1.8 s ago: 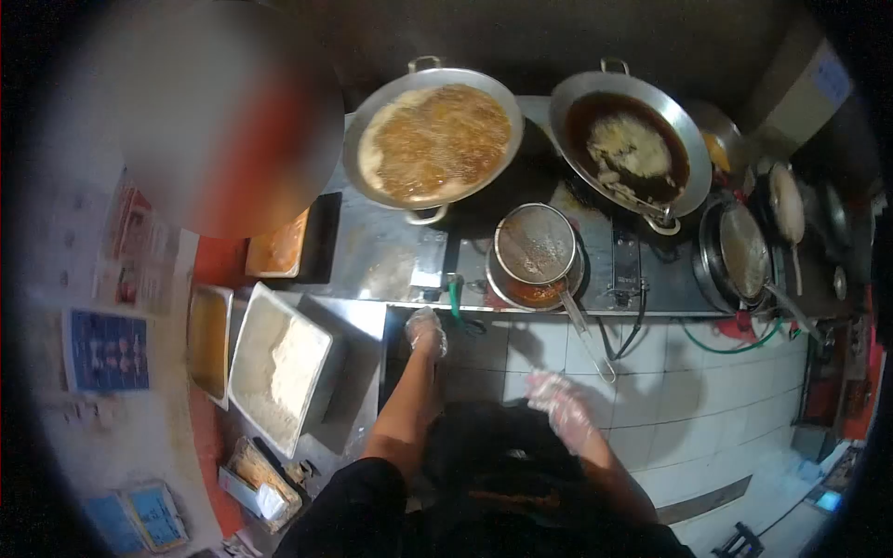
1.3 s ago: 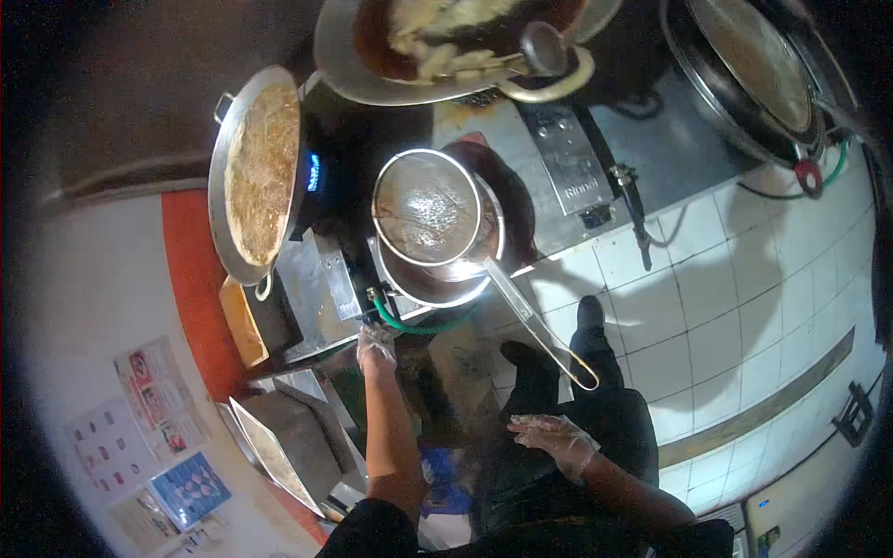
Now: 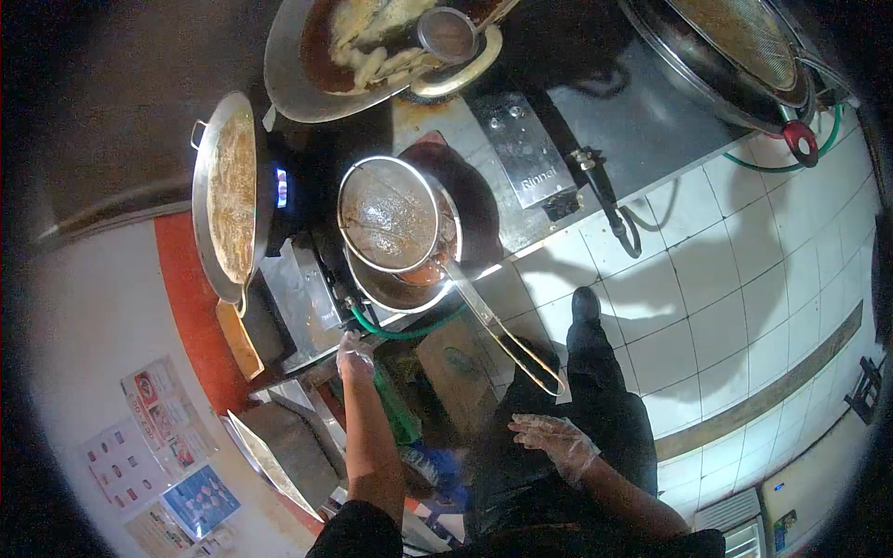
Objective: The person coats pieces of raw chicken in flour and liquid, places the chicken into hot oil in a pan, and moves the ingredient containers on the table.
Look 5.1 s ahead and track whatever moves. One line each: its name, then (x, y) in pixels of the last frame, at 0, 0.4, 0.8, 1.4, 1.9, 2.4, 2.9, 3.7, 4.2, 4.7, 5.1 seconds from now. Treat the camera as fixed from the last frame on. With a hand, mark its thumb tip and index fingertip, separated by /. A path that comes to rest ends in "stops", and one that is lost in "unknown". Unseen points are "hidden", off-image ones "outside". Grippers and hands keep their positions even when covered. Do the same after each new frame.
steel pan of white flour: (283, 460) (283, 460) (283, 460) (283, 460) (283, 460) (259, 483) (262, 472) stops
left hand: (346, 333)/(354, 327) (347, 337)/(354, 332) (327, 387)/(333, 374) (302, 541)/(290, 538) (318, 534)/(307, 530) (275, 528)/(266, 527) (250, 488)/(249, 483) (262, 486)/(266, 485) (264, 485)/(266, 478) (251, 486)/(255, 479) (280, 536)/(279, 526)
right hand: (525, 434)/(517, 418) (526, 436)/(513, 422) (482, 479)/(467, 443) (278, 495)/(285, 473) (258, 474)/(262, 467) (228, 482)/(228, 461) (242, 467)/(248, 450) (256, 491)/(257, 481) (227, 476)/(220, 470) (249, 484)/(246, 483) (220, 446)/(217, 444)

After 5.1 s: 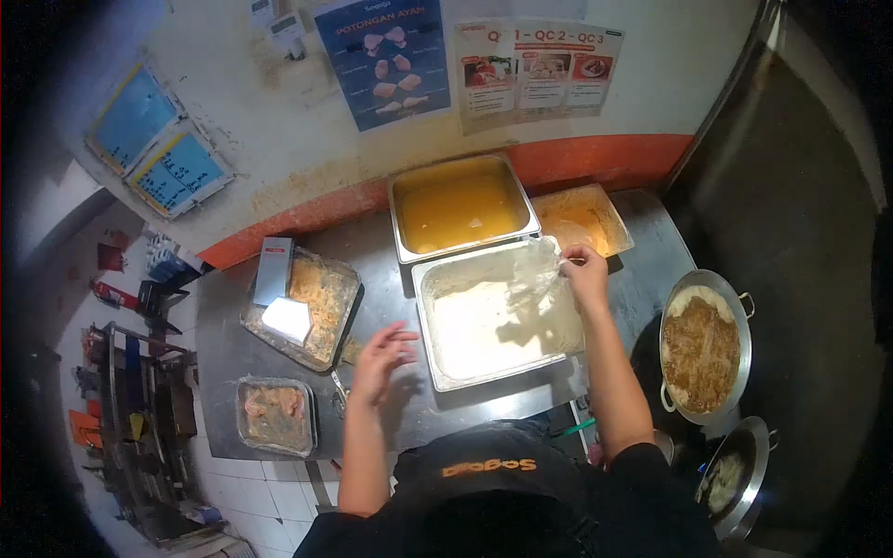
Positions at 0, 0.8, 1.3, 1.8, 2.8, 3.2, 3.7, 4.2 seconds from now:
steel pan of white flour: (498, 314) (504, 312) (508, 306) (509, 307) (560, 319) (631, 267) (592, 204) (579, 194)
steel pan of orange marinated chicken: (579, 225) (579, 225) (579, 225) (579, 225) (624, 199) (712, 136) (748, 181) (676, 249)
left hand: (404, 343)/(413, 327) (436, 356)/(431, 351) (441, 354)/(442, 346) (437, 358)/(438, 346) (481, 374)/(482, 357) (562, 299)/(565, 293) (568, 230)/(565, 227) (561, 249)/(559, 244)
right hand: (557, 267)/(559, 258) (533, 311)/(520, 283) (531, 296)/(516, 275) (545, 283)/(527, 266) (642, 217)/(643, 219) (748, 175)/(745, 177) (803, 239)/(802, 245) (739, 307)/(734, 308)

